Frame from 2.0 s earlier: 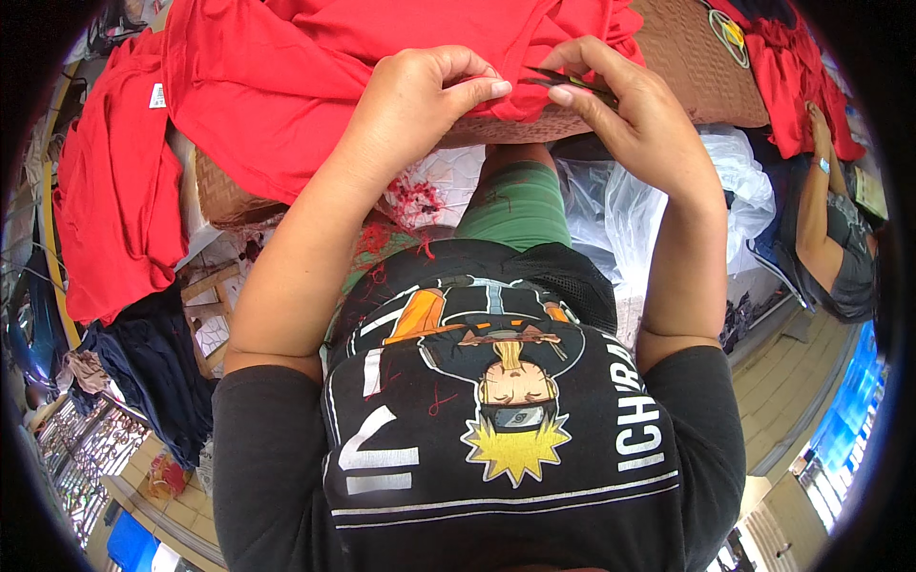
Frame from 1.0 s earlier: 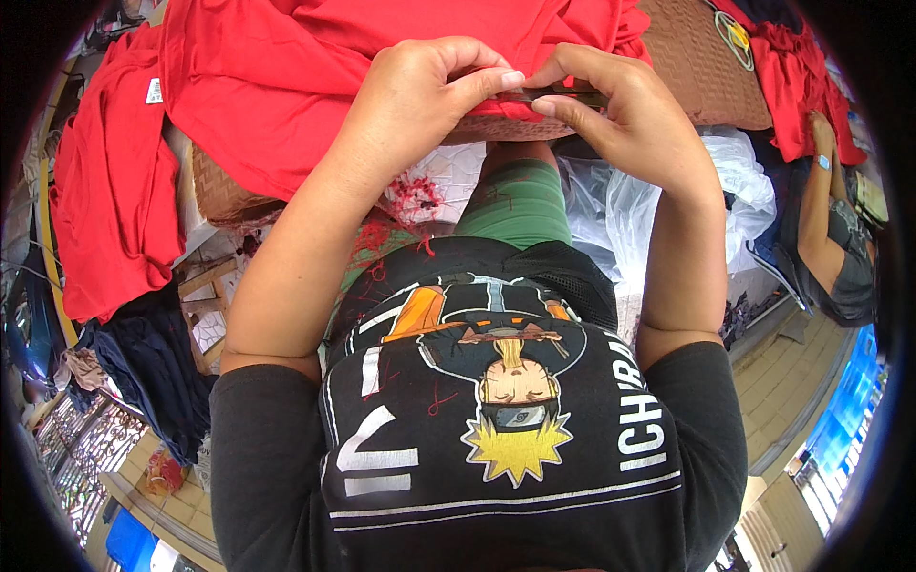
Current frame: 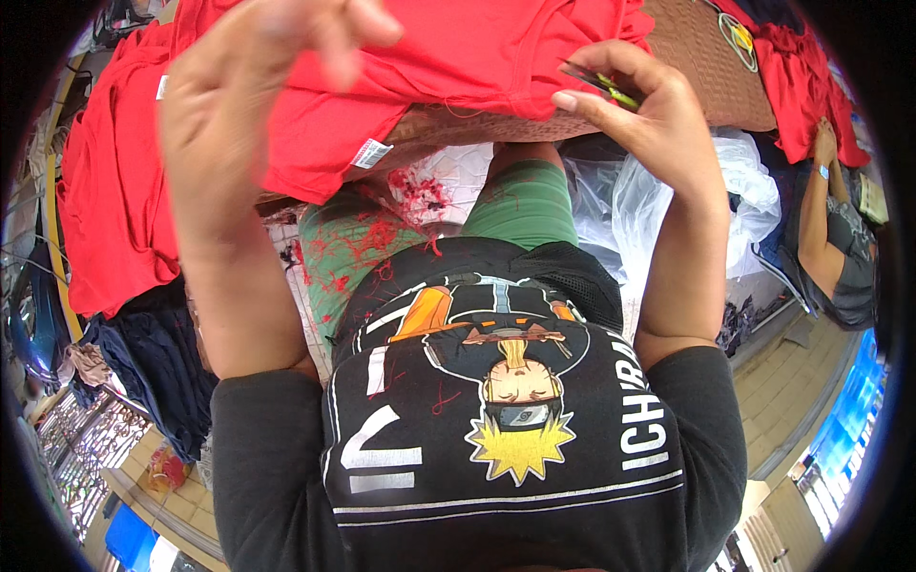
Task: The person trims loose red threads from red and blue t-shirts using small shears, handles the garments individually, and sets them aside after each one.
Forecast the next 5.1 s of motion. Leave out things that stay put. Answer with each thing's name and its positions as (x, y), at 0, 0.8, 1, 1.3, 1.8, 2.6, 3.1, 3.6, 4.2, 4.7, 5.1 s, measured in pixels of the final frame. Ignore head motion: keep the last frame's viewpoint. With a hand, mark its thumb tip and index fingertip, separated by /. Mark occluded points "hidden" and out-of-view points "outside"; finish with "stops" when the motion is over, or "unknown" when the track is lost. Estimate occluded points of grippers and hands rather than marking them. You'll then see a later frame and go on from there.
small thread snips with yellow-green handle: (601, 84) (533, 154) (548, 141) (551, 84) (564, 122) (552, 137) (529, 110) (559, 104) (553, 124) (559, 109) (553, 106)
left hand: (260, 40)/(319, 82) (459, 94)/(460, 93) (460, 91)/(465, 89) (468, 102)/(465, 94) (469, 123)/(468, 92) (466, 98)/(466, 91) (489, 108)/(480, 91) (485, 141)/(481, 129) (503, 121)/(498, 98) (482, 94)/(483, 91) (480, 87)/(481, 88)
right hand: (562, 94)/(570, 74) (533, 148)/(524, 129) (532, 139)/(531, 119) (513, 82)/(508, 57) (516, 120)/(519, 96) (527, 138)/(528, 117) (509, 120)/(507, 103) (512, 109)/(507, 110) (515, 119)/(527, 106) (537, 117)/(550, 101) (534, 115)/(547, 97)

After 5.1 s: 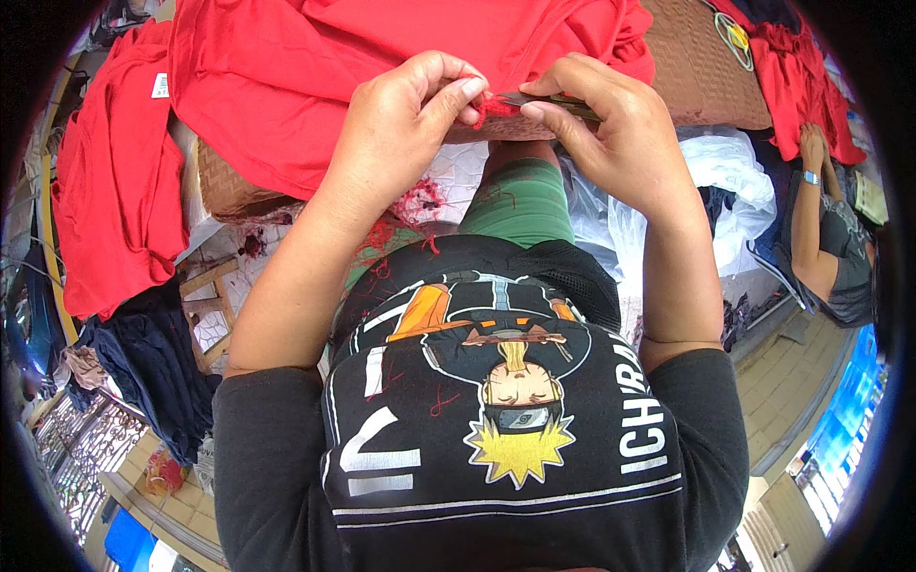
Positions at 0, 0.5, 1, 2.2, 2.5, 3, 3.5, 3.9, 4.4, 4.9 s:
small thread snips with yellow-green handle: (551, 103) (550, 107) (545, 113) (537, 128) (525, 139) (511, 135) (523, 141) (526, 140) (607, 56) (553, 88)
red t-shirt with chest logo: (392, 49) (391, 50) (390, 45) (386, 65) (385, 70) (384, 68) (383, 71) (381, 72) (375, 69) (391, 33)
left hand: (477, 85)/(478, 85) (477, 87)/(476, 85) (484, 93)/(474, 100) (440, 172)/(440, 157) (450, 185)/(450, 171) (457, 191)/(457, 176) (467, 247)/(470, 231) (470, 249)/(475, 235) (325, 144)/(353, 117) (522, 135)/(483, 87)
right hand: (532, 112)/(544, 94) (528, 115)/(544, 98) (527, 117)/(535, 94) (519, 144)/(520, 104) (511, 153)/(514, 122) (500, 145)/(506, 127) (515, 155)/(519, 127) (523, 153)/(521, 126) (586, 68)/(590, 30) unknown

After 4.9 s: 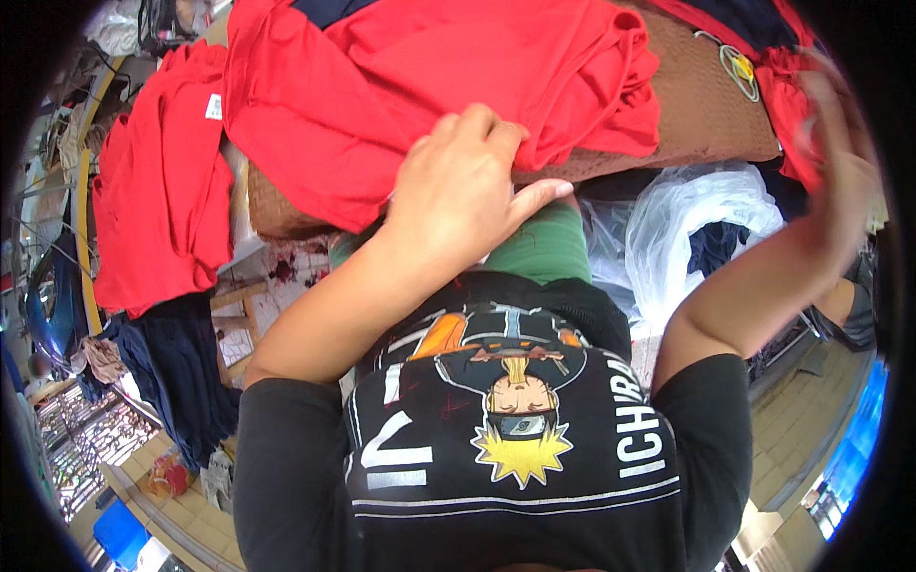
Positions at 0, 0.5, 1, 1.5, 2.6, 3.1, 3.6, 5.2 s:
small thread snips with yellow-green handle: (565, 137) (526, 166) (558, 128) (556, 102) (537, 51) (607, 117) (569, 136) (659, 124)
red t-shirt with chest logo: (429, 86) (441, 48) (429, 55) (432, 55) (452, 100) (439, 81) stops
left hand: (539, 179)/(506, 136) (426, 35)/(452, 38) (448, 59)/(474, 68) (460, 64)/(483, 77) (519, 75)/(509, 51) (493, 106)/(506, 90) (506, 129)/(513, 107) (389, 165)/(388, 176)

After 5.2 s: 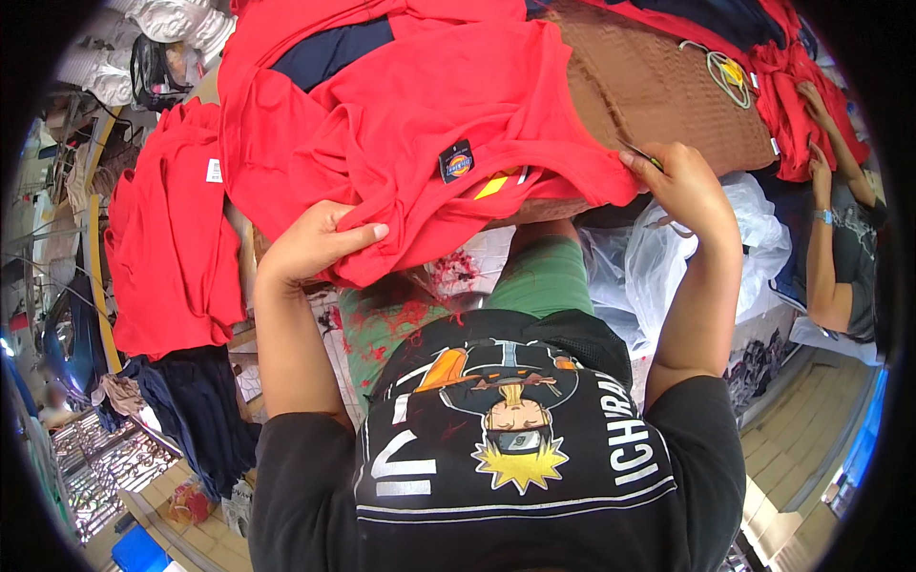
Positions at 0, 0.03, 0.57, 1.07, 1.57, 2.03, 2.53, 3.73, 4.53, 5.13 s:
small thread snips with yellow-green handle: (646, 157) (646, 158) (644, 89) (632, 16) (532, 96) hidden hidden (462, 137) (458, 135) (452, 137)
red t-shirt with chest logo: (422, 143) (423, 145) (325, 241) (257, 158) (286, 150) (228, 70) (149, 61) (161, 233) stops
left hand: (382, 229)/(383, 238) (385, 230)/(385, 238) (61, 345)/(48, 276) outside (256, 180)/(243, 176) unknown
right hand: (626, 157)/(634, 162) (625, 161)/(633, 166) (863, 222)/(841, 169) (602, 11)/(594, 8) (496, 115)/(513, 111) unknown

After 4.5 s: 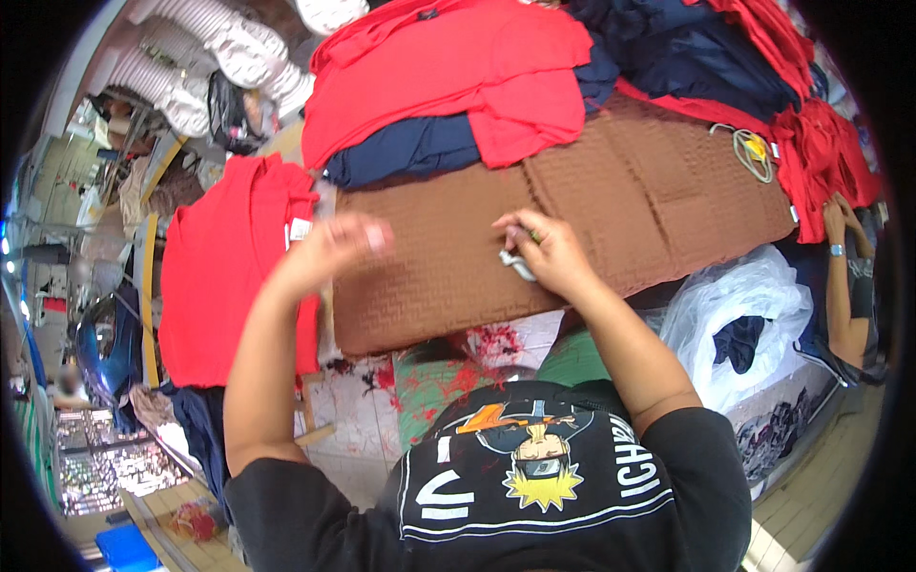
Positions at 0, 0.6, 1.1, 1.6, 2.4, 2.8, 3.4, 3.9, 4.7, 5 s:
small thread snips with yellow-green handle: (527, 232) (521, 233) (552, 281) (613, 398) (742, 228) (684, 248) (734, 255) (684, 237) (649, 279) (662, 287)
red t-shirt: (444, 71) (426, 62) (574, 105) (457, 172) (527, 189) (537, 192) (551, 216) (557, 232) (508, 236) (525, 245)
left hand: (376, 235)/(385, 236) (264, 77)/(262, 84) (599, 11)/(640, 18) (263, 89)/(308, 61) (515, 57)/(514, 51) (562, 249)/(565, 228) (598, 287)/(599, 268) (539, 190)/(541, 182) (563, 286)/(574, 273) (505, 318)/(501, 303)
right hand: (511, 233)/(501, 227) (503, 232)/(495, 231) (557, 138)/(576, 107) (579, 374)/(573, 367) (712, 214)/(717, 201) (662, 243)/(671, 237) (713, 247)/(715, 247) (672, 244)/(674, 215) (642, 281)/(638, 269) (649, 288)/(654, 266)

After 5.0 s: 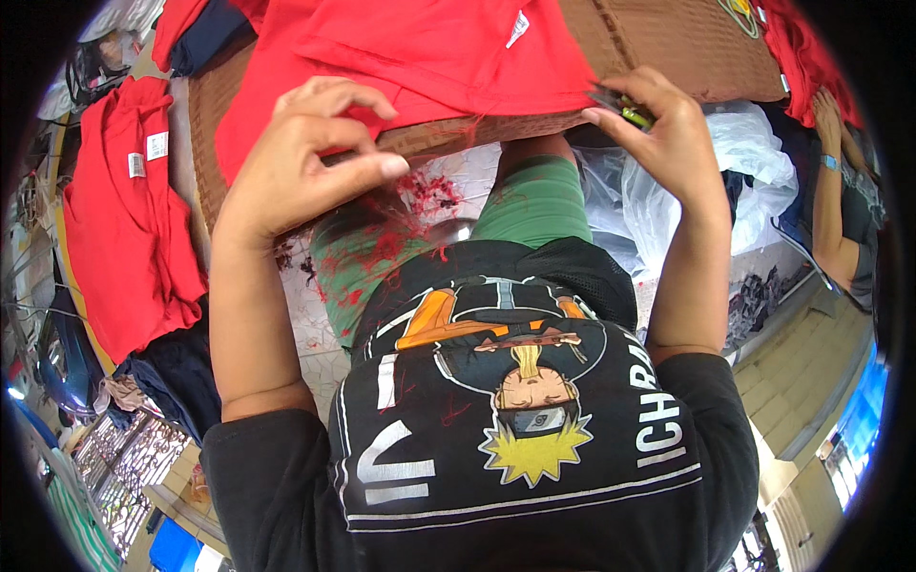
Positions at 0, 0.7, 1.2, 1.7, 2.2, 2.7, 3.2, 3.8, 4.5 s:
small thread snips with yellow-green handle: (624, 109) (544, 101) (528, 99) (520, 88) (521, 94) (540, 83) (620, 68) (584, 41) (535, 78)
red t-shirt: (401, 57) (392, 62) (388, 58) (382, 48) (382, 48) (399, 39) (415, 53) (391, 48) (376, 49)
left hand: (388, 161)/(381, 143) (478, 114)/(477, 92) (481, 86)/(470, 77) (462, 88)/(462, 69) (462, 75)/(456, 69) (432, 135)/(421, 147) (408, 44)/(410, 35) (508, 84)/(485, 53) (478, 50)/(471, 46)
right hand: (606, 108)/(609, 81) (526, 103)/(522, 88) (517, 108)/(514, 87) (504, 97)/(499, 82) (507, 98)/(500, 82) (520, 99)/(519, 72) (578, 61)/(577, 52) (554, 36)/(558, 10) (527, 83)/(523, 67)

